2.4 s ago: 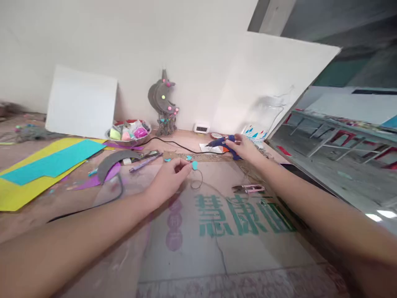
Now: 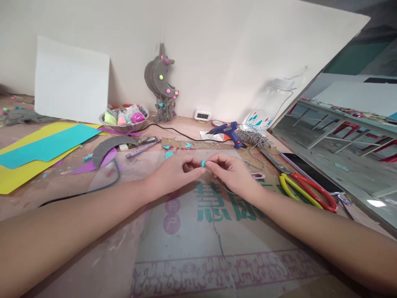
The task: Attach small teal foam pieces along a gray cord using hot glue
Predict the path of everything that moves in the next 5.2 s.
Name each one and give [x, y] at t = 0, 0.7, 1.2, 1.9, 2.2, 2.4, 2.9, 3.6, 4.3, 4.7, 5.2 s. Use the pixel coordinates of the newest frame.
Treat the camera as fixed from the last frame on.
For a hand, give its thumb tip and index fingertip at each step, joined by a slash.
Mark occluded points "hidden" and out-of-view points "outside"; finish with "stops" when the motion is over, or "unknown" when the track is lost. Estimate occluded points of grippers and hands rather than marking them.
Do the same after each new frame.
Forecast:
small teal foam piece: [203, 164] [202, 164] [204, 166] [203, 159] [201, 155] [202, 157] [201, 154] [201, 155] [202, 161] stops
left hand: [203, 168]/[201, 174] [201, 166]/[199, 175] [202, 169]/[198, 176] [199, 160]/[200, 170] [199, 157]/[201, 167] [200, 159]/[198, 170] [201, 156]/[201, 166] [202, 157]/[202, 164] [201, 165]/[196, 178] [199, 167]/[197, 178] [200, 164]/[197, 171]
right hand: [205, 163]/[209, 171] [205, 163]/[206, 169] [210, 159]/[206, 155] [208, 165]/[205, 166] [203, 166]/[202, 163] [202, 168]/[200, 166] [201, 171]/[200, 175] [209, 160]/[204, 162] [209, 159]/[211, 169] [206, 163]/[205, 166] [210, 158]/[214, 173]

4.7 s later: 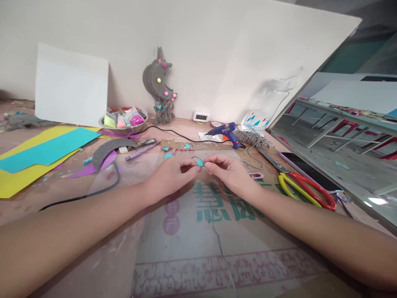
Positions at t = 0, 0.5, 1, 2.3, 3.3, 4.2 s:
left hand: [197, 168]/[196, 179] [198, 166]/[196, 172] [198, 164]/[194, 170] [198, 163]/[195, 169] [192, 163]/[195, 154] [203, 166]/[201, 169]
right hand: [204, 164]/[203, 167] [208, 159]/[212, 173] [221, 149]/[224, 156] [209, 159]/[215, 162] [206, 162]/[206, 169] [207, 162]/[207, 169]

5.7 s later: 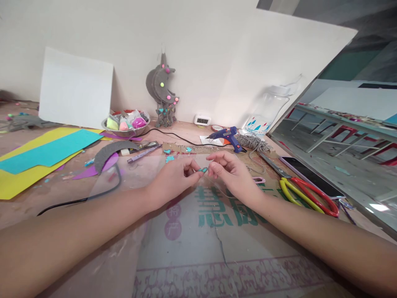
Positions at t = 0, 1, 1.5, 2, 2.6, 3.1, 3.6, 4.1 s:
right hand: [211, 163]/[210, 161] [212, 159]/[215, 160] [211, 163]/[205, 162] [210, 163]/[205, 167] [213, 162]/[207, 162] [206, 168]/[207, 173] stops

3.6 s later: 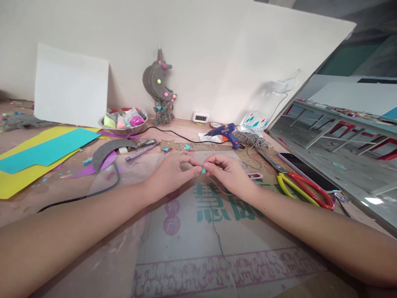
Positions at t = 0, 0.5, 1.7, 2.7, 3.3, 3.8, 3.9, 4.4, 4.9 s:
blue hot glue gun: [226, 132] [226, 132] [226, 132] [226, 132] [226, 132] [226, 132] [226, 132] [227, 133] [251, 127]
small teal foam piece: [204, 171] [203, 165] [201, 162] [201, 165] [202, 161] [201, 159] [201, 160] [202, 161] [199, 158]
thin gray cord: [214, 207] [214, 203] [213, 203] [211, 204] [212, 203] [212, 199] stops
left hand: [201, 167]/[200, 170] [201, 163]/[201, 169] [199, 159]/[199, 167] [199, 162]/[200, 172] [198, 162]/[199, 168] [198, 161]/[195, 168] [198, 161]/[195, 167] [199, 162]/[195, 168] [196, 158]/[194, 164]
right hand: [203, 164]/[205, 170] [205, 162]/[206, 168] [203, 166]/[204, 170] [205, 164]/[206, 170] [203, 165]/[204, 170] [239, 130]/[241, 131] [242, 128]/[246, 120] [230, 144]/[231, 134] [237, 134]/[238, 140]

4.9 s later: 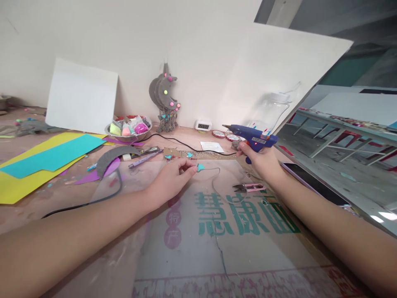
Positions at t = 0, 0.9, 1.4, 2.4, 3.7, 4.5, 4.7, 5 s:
blue hot glue gun: [253, 137] [231, 169] [230, 169] [229, 169] [235, 160] [234, 144] stops
small teal foam piece: [201, 167] [193, 162] [194, 160] [193, 160] [191, 157] [199, 165] stops
left hand: [198, 168]/[197, 174] [190, 162]/[190, 168] [190, 162]/[190, 168] [190, 162]/[190, 168] [189, 160]/[187, 166] [197, 166]/[194, 172] stops
right hand: [239, 144]/[240, 150] [221, 173]/[225, 175] [219, 173]/[224, 173] [218, 174]/[224, 171] [224, 163]/[228, 169] [231, 150]/[232, 142] [230, 150]/[236, 140] [248, 137]/[251, 132]

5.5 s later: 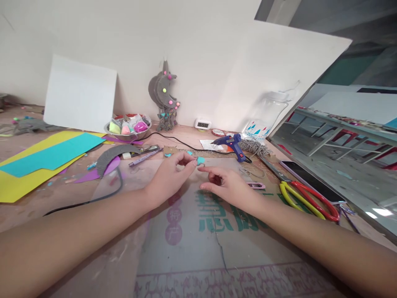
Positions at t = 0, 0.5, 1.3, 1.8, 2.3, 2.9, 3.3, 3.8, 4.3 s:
right hand: [200, 186]/[197, 171] [201, 181]/[197, 185] [199, 183]/[200, 175] [217, 166]/[212, 162] [208, 172]/[204, 175] [206, 174]/[200, 177] [204, 180]/[198, 183] [212, 168]/[210, 172] [209, 174]/[202, 172]

